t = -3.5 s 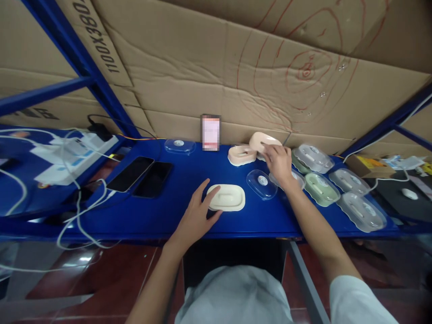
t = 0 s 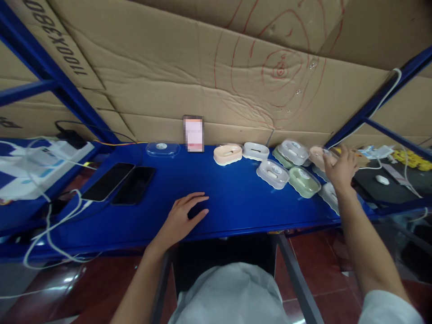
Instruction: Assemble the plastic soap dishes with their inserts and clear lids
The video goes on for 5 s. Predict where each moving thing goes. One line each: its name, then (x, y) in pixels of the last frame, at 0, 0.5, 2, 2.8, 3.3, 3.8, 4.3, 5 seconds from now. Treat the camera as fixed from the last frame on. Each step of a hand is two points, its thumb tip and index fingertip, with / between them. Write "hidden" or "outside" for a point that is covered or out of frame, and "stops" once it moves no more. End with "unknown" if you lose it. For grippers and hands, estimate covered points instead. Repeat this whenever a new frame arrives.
peach soap dish insert: (227, 153) (227, 153) (219, 171) (216, 168) (216, 166) (221, 164) (228, 151) (226, 151)
cream soap dish base: (227, 161) (227, 162) (220, 180) (217, 177) hidden hidden hidden hidden
clear soap dish lid: hidden hidden (228, 151) (216, 165) (216, 164) (222, 161) (228, 148) (227, 148)
grey soap dish insert: (256, 150) (256, 150) (256, 150) (256, 150) (256, 150) (259, 150) (250, 153) (234, 172)
cream soap dish base: (255, 157) (255, 157) (255, 157) (255, 157) (255, 157) hidden hidden (234, 181)
left hand: (206, 209)/(208, 199) (225, 170)/(225, 161) (217, 184)/(221, 169) (215, 181)/(212, 149) (215, 180)/(213, 155) (219, 173)/(216, 156) (228, 159)/(222, 143) (222, 157)/(227, 149)
right hand: (325, 153)/(340, 144) (235, 163)/(230, 155) (226, 170)/(219, 169) (225, 173)/(218, 165) (227, 174)/(216, 167) (242, 155)/(240, 146) (246, 159)/(249, 156) (230, 179)/(233, 176)

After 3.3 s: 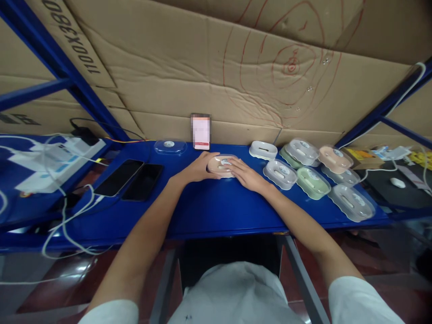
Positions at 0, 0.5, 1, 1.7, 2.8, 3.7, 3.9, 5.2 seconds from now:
peach soap dish insert: (222, 166) (228, 163) (235, 150) stops
clear soap dish lid: (223, 163) (228, 160) (235, 147) stops
grey soap dish insert: (263, 149) (267, 150) (257, 152) (242, 171) (260, 157) (262, 157) (262, 157) (239, 161)
cream soap dish base: (263, 157) hidden hidden (242, 180) (239, 181) (219, 177) (221, 178) (217, 180)
clear soap dish lid: (169, 147) (169, 147) (169, 147) (169, 147) (169, 147) (185, 158) (217, 168) (195, 163)
left hand: (221, 179)/(220, 154) (225, 173)/(222, 155) (235, 159)/(229, 142) (229, 156)/(233, 149) (228, 192)/(228, 191) (190, 168)/(187, 154) (211, 180)/(214, 160) (198, 172)/(193, 156)
right hand: (234, 174)/(222, 166) (248, 154)/(247, 145) (252, 158)/(255, 155) (236, 179)/(239, 176) (261, 163)/(254, 159) (226, 191)/(219, 177) (224, 195)/(224, 159) (236, 169)/(235, 162)

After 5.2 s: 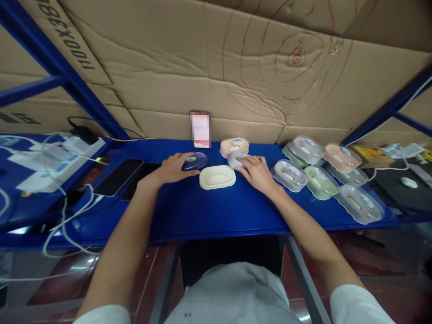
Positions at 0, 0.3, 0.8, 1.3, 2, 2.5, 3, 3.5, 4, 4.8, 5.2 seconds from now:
grey soap dish insert: (240, 160) (217, 171) (216, 174) (221, 171) (218, 178) (227, 194) (226, 179) (224, 172) (222, 172) (228, 177) (224, 179)
cream soap dish base: (217, 177) (217, 177) (212, 184) (219, 181) hidden hidden hidden hidden hidden hidden hidden
clear soap dish lid: (194, 162) (190, 161) (185, 161) (185, 161) (192, 162) (224, 178) (226, 174) (223, 168) (221, 168) (227, 173) (221, 168)
grey soap dish insert: (289, 176) (289, 176) (289, 176) (289, 176) (289, 176) (289, 176) (289, 176) (289, 176) (289, 176) (289, 176) (277, 176)
left hand: (198, 171)/(193, 154) (195, 170)/(191, 153) (211, 179)/(211, 172) (212, 184)/(214, 177) (201, 173)/(200, 160) (223, 189)/(224, 168) (222, 195)/(226, 165) (219, 181)/(219, 165) (218, 184)/(215, 164) (222, 188)/(221, 171) (220, 175)/(215, 166)
right hand: (237, 168)/(236, 161) (214, 189)/(208, 172) (222, 185)/(212, 180) (225, 183)/(214, 177) (229, 184)/(223, 180) (231, 188)/(224, 164) (233, 176)/(232, 158) (237, 176)/(230, 162) (232, 179)/(226, 164) (239, 186)/(234, 168) (274, 179)/(274, 163)

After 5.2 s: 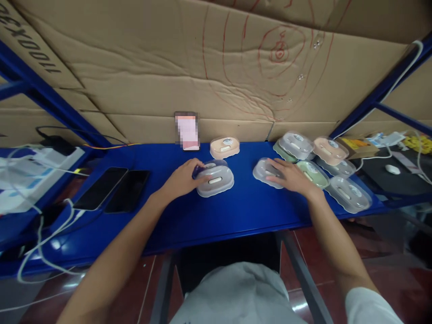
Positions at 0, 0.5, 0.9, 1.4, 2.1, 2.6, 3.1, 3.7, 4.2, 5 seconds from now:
clear soap dish lid: (225, 144) (225, 144) (225, 144) (225, 142) (230, 135) (229, 130) stops
grey soap dish insert: (215, 182) (218, 178) (219, 178) (215, 172) (214, 172) (215, 177) (221, 174) stops
grey soap dish insert: (270, 174) (249, 175) (253, 162) (263, 154) stops
cream soap dish base: hidden (245, 185) (252, 179) stops
grey soap dish insert: (296, 146) (296, 146) (296, 146) (296, 146) (296, 146) (296, 146) (292, 138) (250, 131) (239, 121) (239, 121)
clear soap dish lid: (296, 143) (296, 143) (296, 143) (296, 143) (296, 143) (296, 143) (293, 138) (246, 140) (240, 136) (240, 136)
clear soap dish lid: hidden hidden hidden hidden hidden hidden hidden (294, 137) (288, 131) (275, 118)
left hand: (212, 177)/(206, 169) (221, 192)/(222, 185) (218, 184)/(221, 180) (223, 188)/(228, 186) (213, 180)/(218, 176) (215, 182)/(221, 179) (216, 175)/(221, 174) (209, 168)/(216, 166) (211, 169)/(215, 171) (212, 173)/(215, 172)
right hand: (266, 176)/(266, 160) (245, 187)/(246, 176) (254, 173)/(247, 167) (231, 155)/(223, 141) (238, 139)/(233, 138) (228, 159)/(221, 156) (284, 146)/(288, 128) (246, 153)/(238, 130) unknown

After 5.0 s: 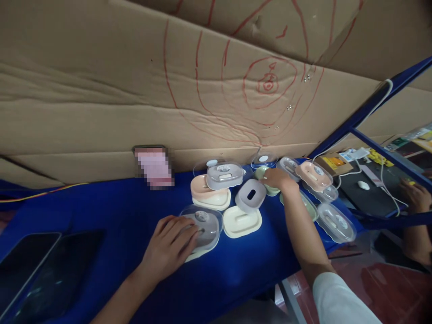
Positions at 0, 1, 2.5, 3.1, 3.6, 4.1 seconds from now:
peach soap dish insert: (313, 177) (313, 177) (268, 163) (204, 183) (229, 174) (231, 171)
clear soap dish lid: (315, 175) (315, 175) (270, 161) (238, 167) stops
clear soap dish lid: (225, 173) (231, 166) hidden hidden hidden hidden
green soap dish insert: (267, 178) (278, 182) stops
left hand: (193, 231)/(197, 230) (192, 230)/(197, 230) (200, 228)/(200, 212) (210, 194)/(190, 164) (202, 192)/(199, 173) (209, 198)/(211, 186)
right hand: (261, 182)/(266, 180) (241, 164)/(233, 158) (267, 180)/(270, 147) (219, 191)/(210, 177) (231, 170)/(228, 171) (279, 177)/(276, 172)

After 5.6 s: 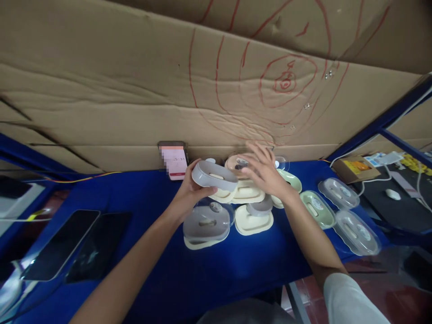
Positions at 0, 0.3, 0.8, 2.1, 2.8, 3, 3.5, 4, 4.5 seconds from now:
green soap dish insert: (317, 210) (317, 210) (317, 210) hidden (183, 204) (184, 200) (182, 193) (144, 233) (127, 250)
clear soap dish lid: (319, 207) (319, 207) hidden (193, 223) (144, 205) stops
cream soap dish base: hidden hidden hidden hidden (153, 258) (156, 257) (166, 255) stops
grey soap dish insert: (214, 176) (221, 171) (234, 171) stops
cream soap dish base: (215, 186) (215, 184) (186, 188) (159, 197) stops
grey soap dish with clear lid: (356, 232) (356, 232) (356, 232) (356, 232) (356, 232) (356, 232) (322, 234) (239, 223) (189, 205)
left hand: (218, 187)/(202, 159) (219, 193)/(207, 160) (215, 192)/(209, 167) unknown
right hand: (239, 174)/(234, 159) (235, 174)/(228, 175) (280, 187)/(281, 171) (182, 261)/(175, 242) (189, 235)/(178, 226) (282, 223)/(277, 206) (319, 246)/(326, 230) (239, 241)/(240, 221) (200, 204)/(198, 181)

